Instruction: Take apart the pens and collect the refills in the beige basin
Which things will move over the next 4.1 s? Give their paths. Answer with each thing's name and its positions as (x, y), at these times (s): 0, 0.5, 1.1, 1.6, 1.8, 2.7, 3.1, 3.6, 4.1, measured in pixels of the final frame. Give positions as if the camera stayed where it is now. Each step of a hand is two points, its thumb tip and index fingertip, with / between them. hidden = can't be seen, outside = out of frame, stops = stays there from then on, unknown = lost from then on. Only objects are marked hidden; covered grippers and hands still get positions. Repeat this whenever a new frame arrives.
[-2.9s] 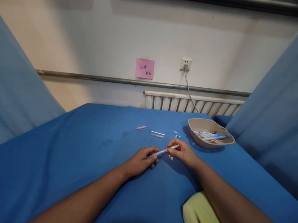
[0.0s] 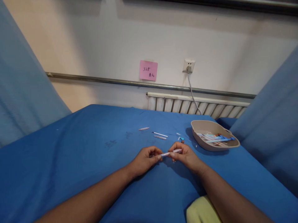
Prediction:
lavender pen grip with white refill: (159, 156) (160, 157) (153, 142) (149, 139) (149, 140) (160, 150) (159, 155) (160, 155) (163, 155)
pink patterned pen barrel: (175, 151) (175, 151) (179, 146) (171, 157) stops
clear printed pen barrel: (160, 138) (160, 138) (160, 138) (160, 138) (159, 140) (174, 147) (176, 152) (175, 152) (179, 149)
left hand: (165, 157)/(164, 158) (165, 158)/(166, 158) (155, 145)/(156, 144) (150, 141)/(151, 139) (151, 142)/(152, 140) (161, 152)/(165, 152) (162, 157)/(166, 153) (163, 156)/(165, 156) (164, 157)/(169, 156)
right hand: (170, 154)/(171, 153) (171, 154)/(171, 154) (177, 144)/(177, 146) (163, 140)/(160, 138) (164, 140)/(161, 140) (179, 148)/(175, 149) (176, 152)/(172, 155) (176, 152)/(171, 153) (175, 153)/(174, 152)

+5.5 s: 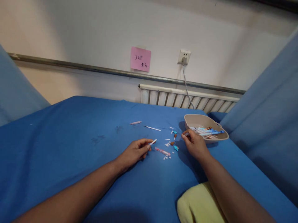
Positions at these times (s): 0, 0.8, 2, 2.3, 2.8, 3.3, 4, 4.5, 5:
lavender pen grip with white refill: (151, 144) (154, 149) (155, 151) (154, 152) (159, 155) (158, 156) (155, 156) (152, 139) (147, 144)
clear printed pen barrel: (186, 134) (188, 138) (174, 142) (174, 142) (171, 146) (172, 147) (167, 157) (167, 150) (164, 155)
left hand: (153, 146)/(156, 143) (156, 152)/(161, 149) (157, 153)/(162, 151) (157, 153)/(162, 151) (159, 155)/(162, 155) (159, 155)/(161, 154) (154, 160)/(157, 155) (149, 145)/(140, 128) (154, 145)/(151, 144)
right hand: (182, 138)/(182, 139) (186, 132)/(188, 137) (172, 141)/(171, 144) (171, 142)/(171, 145) (167, 147)/(168, 149) (167, 149)/(167, 149) (162, 159)/(160, 158) (163, 150)/(159, 147) (158, 154)/(159, 153)

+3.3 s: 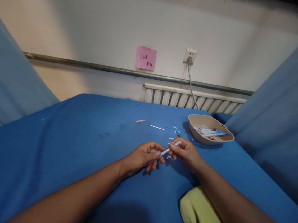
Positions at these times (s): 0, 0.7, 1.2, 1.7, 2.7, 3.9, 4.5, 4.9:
lavender pen grip with white refill: (162, 154) (159, 154) (156, 137) (151, 141) stops
clear printed pen barrel: (176, 146) (170, 155) (171, 148) (168, 153) (169, 152) (168, 152) (162, 151) (163, 150)
left hand: (163, 153)/(164, 152) (158, 157)/(160, 153) (153, 142)/(145, 126) (158, 143)/(155, 142) (159, 145)/(155, 141) (159, 144)/(154, 143) stops
right hand: (171, 147)/(171, 147) (165, 157)/(164, 156) (167, 148)/(163, 145) (162, 152)/(163, 151) (165, 151)/(164, 151) (164, 153)/(166, 155) (164, 151)/(162, 159) (162, 153)/(164, 155)

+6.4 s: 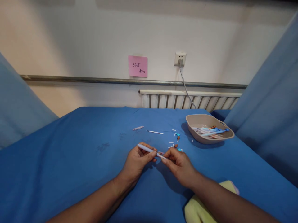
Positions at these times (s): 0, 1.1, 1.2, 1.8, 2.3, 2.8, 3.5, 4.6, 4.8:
lavender pen grip with white refill: (149, 150) (148, 151) (148, 150) (150, 152) (149, 150) (143, 143) stops
pink patterned pen barrel: hidden hidden hidden hidden hidden (167, 156) (165, 157) (184, 145) (182, 147)
clear printed pen barrel: (164, 158) (160, 160) (160, 159) (163, 163) (162, 158) (175, 150) hidden (175, 158) (175, 158)
left hand: (159, 152)/(152, 151) (160, 153)/(155, 155) (160, 153)/(155, 155) (161, 155)/(155, 156) (157, 150)/(152, 151) (145, 140)/(145, 141) (148, 142)/(145, 142) stops
right hand: (163, 160)/(165, 162) (162, 158)/(165, 165) (162, 158)/(166, 165) (164, 159)/(165, 166) (162, 158)/(167, 162) (175, 151)/(177, 152) (170, 159)/(169, 157) (184, 143)/(184, 146) (182, 142)/(184, 146)

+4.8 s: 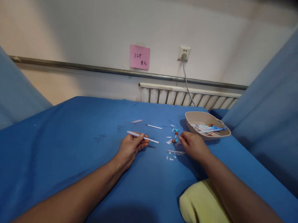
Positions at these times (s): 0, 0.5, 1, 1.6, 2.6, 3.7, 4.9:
lavender pen grip with white refill: (142, 136) (143, 137) (146, 141) (144, 140) (146, 144) (147, 147) (161, 154)
pink patterned pen barrel: (180, 142) (191, 139) (182, 141) (172, 142) (168, 147) (173, 147) (175, 140)
left hand: (146, 135)/(144, 135) (149, 136)/(144, 137) (153, 139)/(147, 140) (151, 140)/(145, 139) (155, 144)/(151, 145) (153, 141)/(155, 147) (165, 161)/(161, 156)
right hand: (180, 137)/(181, 141) (184, 134)/(190, 140) (180, 136)/(184, 143) (174, 136)/(174, 142) (165, 147)/(165, 148) (169, 149)/(170, 148) (170, 145)/(168, 146)

